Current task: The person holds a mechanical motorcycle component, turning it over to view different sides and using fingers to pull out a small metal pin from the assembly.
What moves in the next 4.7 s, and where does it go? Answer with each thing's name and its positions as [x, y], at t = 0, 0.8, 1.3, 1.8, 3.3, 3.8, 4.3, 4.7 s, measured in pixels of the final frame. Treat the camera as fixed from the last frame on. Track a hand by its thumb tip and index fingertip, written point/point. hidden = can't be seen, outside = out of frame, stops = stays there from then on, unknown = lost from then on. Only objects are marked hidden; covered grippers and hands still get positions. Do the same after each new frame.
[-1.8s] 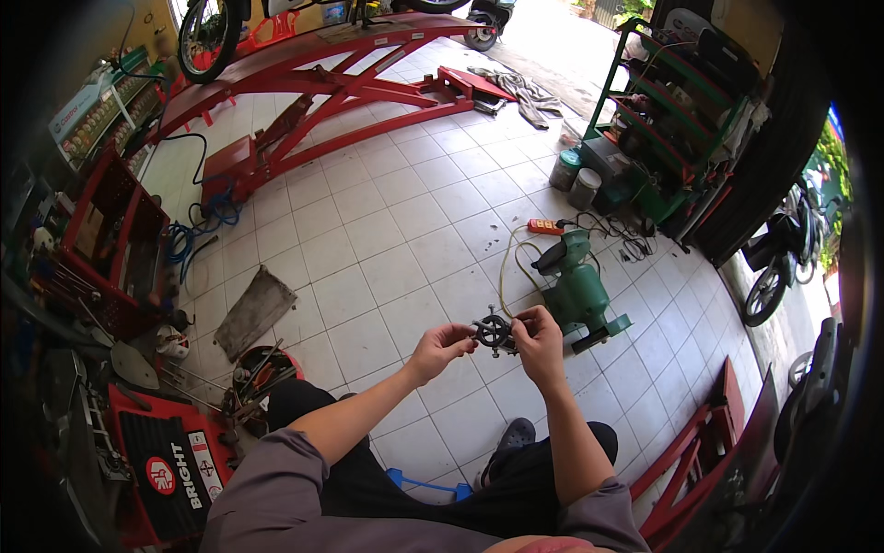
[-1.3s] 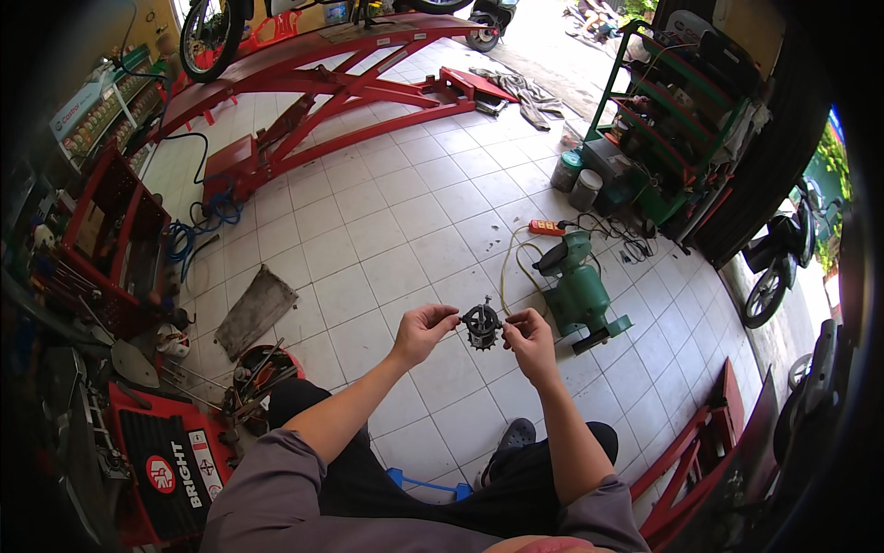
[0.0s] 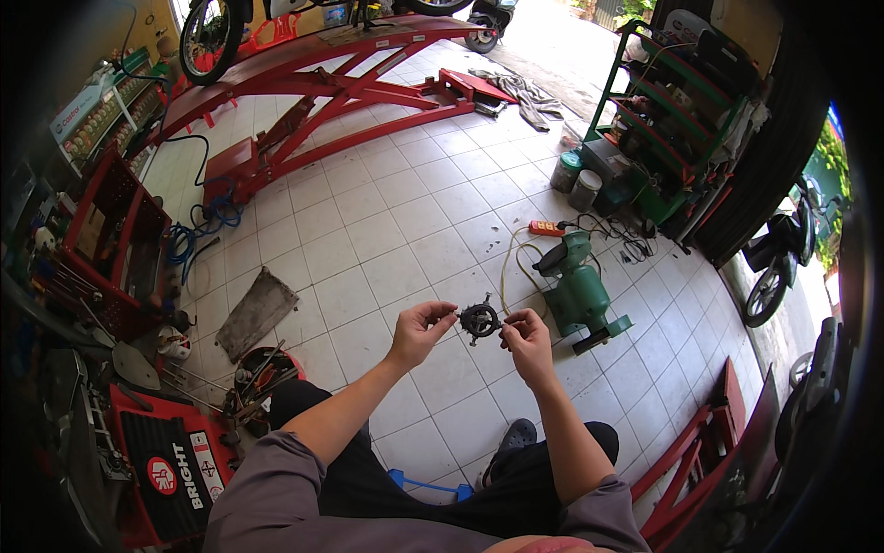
dark metal sprocket shaft assembly with bolted ring: [479, 321] [478, 314] [477, 325] [472, 339] [476, 322] [475, 335] [481, 345] [475, 350]
left hand: [452, 318]/[454, 310] [450, 315]/[453, 308] [451, 318]/[454, 311] [453, 318]/[454, 314] [453, 318]/[451, 314] [453, 318]/[456, 317] [468, 357]/[476, 330] [488, 378]/[481, 336]
right hand: [505, 324]/[505, 322] [503, 321]/[505, 321] [501, 322]/[504, 323] [499, 322]/[503, 325] [496, 322]/[502, 329] [492, 324]/[500, 332] [492, 328]/[499, 335] [488, 330]/[494, 338]

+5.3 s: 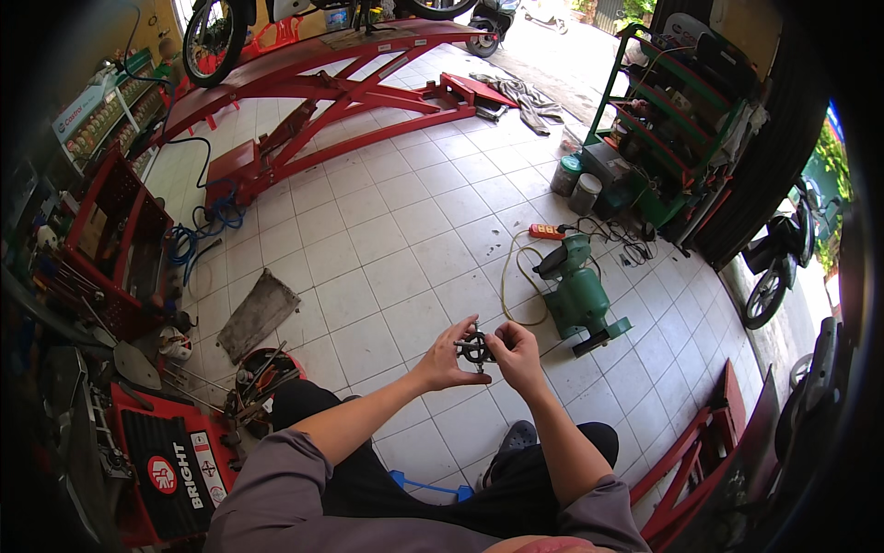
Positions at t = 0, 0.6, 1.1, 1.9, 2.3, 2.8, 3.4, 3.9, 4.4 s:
left hand: [487, 381]/[476, 321] [486, 392]/[479, 319] [483, 378]/[472, 324] [484, 368]/[458, 318] [480, 363]/[467, 315] [474, 406]/[491, 324] [476, 398]/[487, 342] [475, 387]/[467, 333] [470, 386]/[464, 339]
right hand: [488, 335]/[493, 344] [482, 339]/[485, 345] [481, 337]/[491, 328] [455, 348]/[477, 317] [477, 333]/[486, 319] [468, 355]/[485, 315] [465, 360]/[486, 304] [460, 392]/[481, 308] [456, 400]/[474, 314]

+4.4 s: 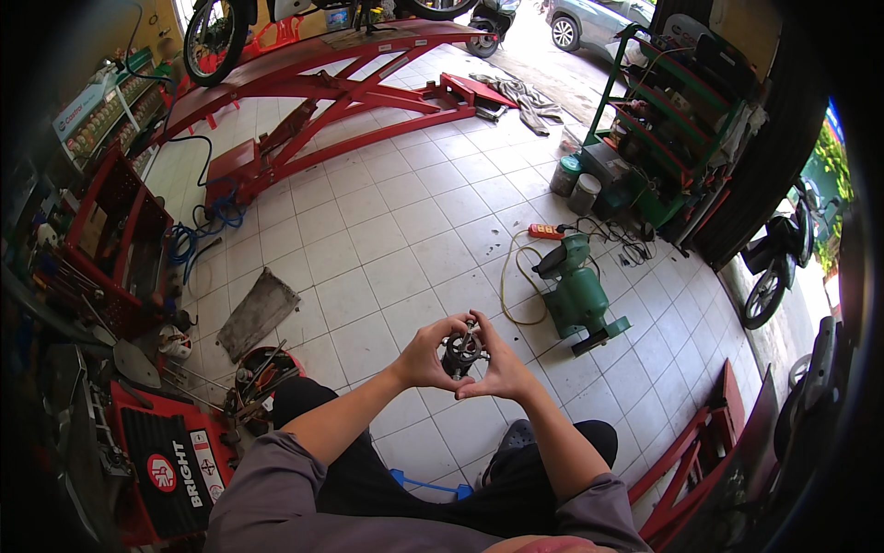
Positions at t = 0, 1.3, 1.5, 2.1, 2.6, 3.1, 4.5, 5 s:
dark metal sprocket shaft assembly with bolted ring: [461, 351] [469, 349] [482, 337] [484, 336] [486, 332] [487, 330] [506, 334] [501, 335]
left hand: [470, 383]/[465, 337] [474, 372]/[463, 323] [472, 346]/[449, 334] [465, 337]/[454, 344] [466, 330]/[457, 342] [459, 325]/[460, 351] [464, 329]/[465, 331] [471, 335]/[463, 337]
right hand: [456, 397]/[474, 312] [454, 370]/[452, 361] [461, 353]/[466, 350] [466, 343]/[481, 346] [470, 339]/[483, 340] [473, 340]/[485, 329] [484, 333]/[494, 323] [475, 348]/[480, 337]

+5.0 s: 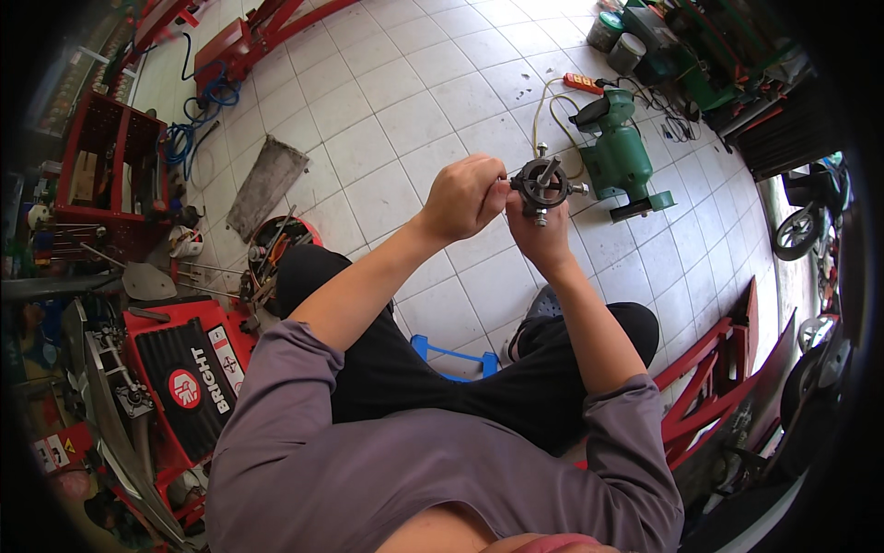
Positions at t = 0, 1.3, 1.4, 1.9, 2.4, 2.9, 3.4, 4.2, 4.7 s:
dark metal sprocket shaft assembly with bolted ring: [543, 185] [508, 190] [513, 201] [508, 197] stops
left hand: [507, 181]/[496, 183] [511, 221]/[506, 177] [511, 227]/[510, 183] [506, 219]/[504, 175] [504, 222]/[504, 179] [503, 224]/[503, 179] [503, 224]/[502, 179] [500, 223]/[501, 179] [496, 221]/[500, 180]
right hand: [509, 199]/[516, 186] [530, 198]/[549, 185] [529, 200]/[544, 196] [524, 199]/[528, 193] [524, 203]/[525, 193] [526, 201]/[529, 192] [532, 190]/[537, 187] [524, 201]/[541, 211] [523, 200]/[540, 213]

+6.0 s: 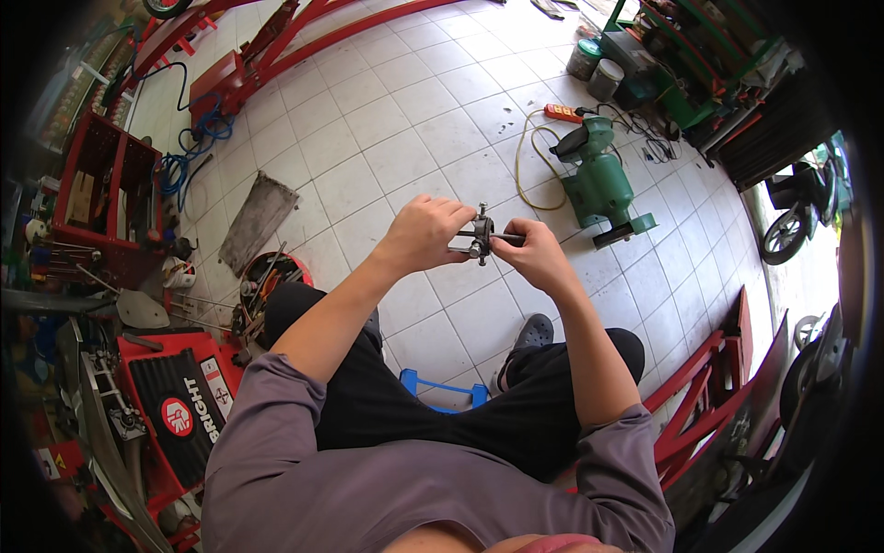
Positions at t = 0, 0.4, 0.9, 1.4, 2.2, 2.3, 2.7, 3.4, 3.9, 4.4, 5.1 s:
right hand: [494, 239]/[507, 250] [495, 236]/[497, 234] stops

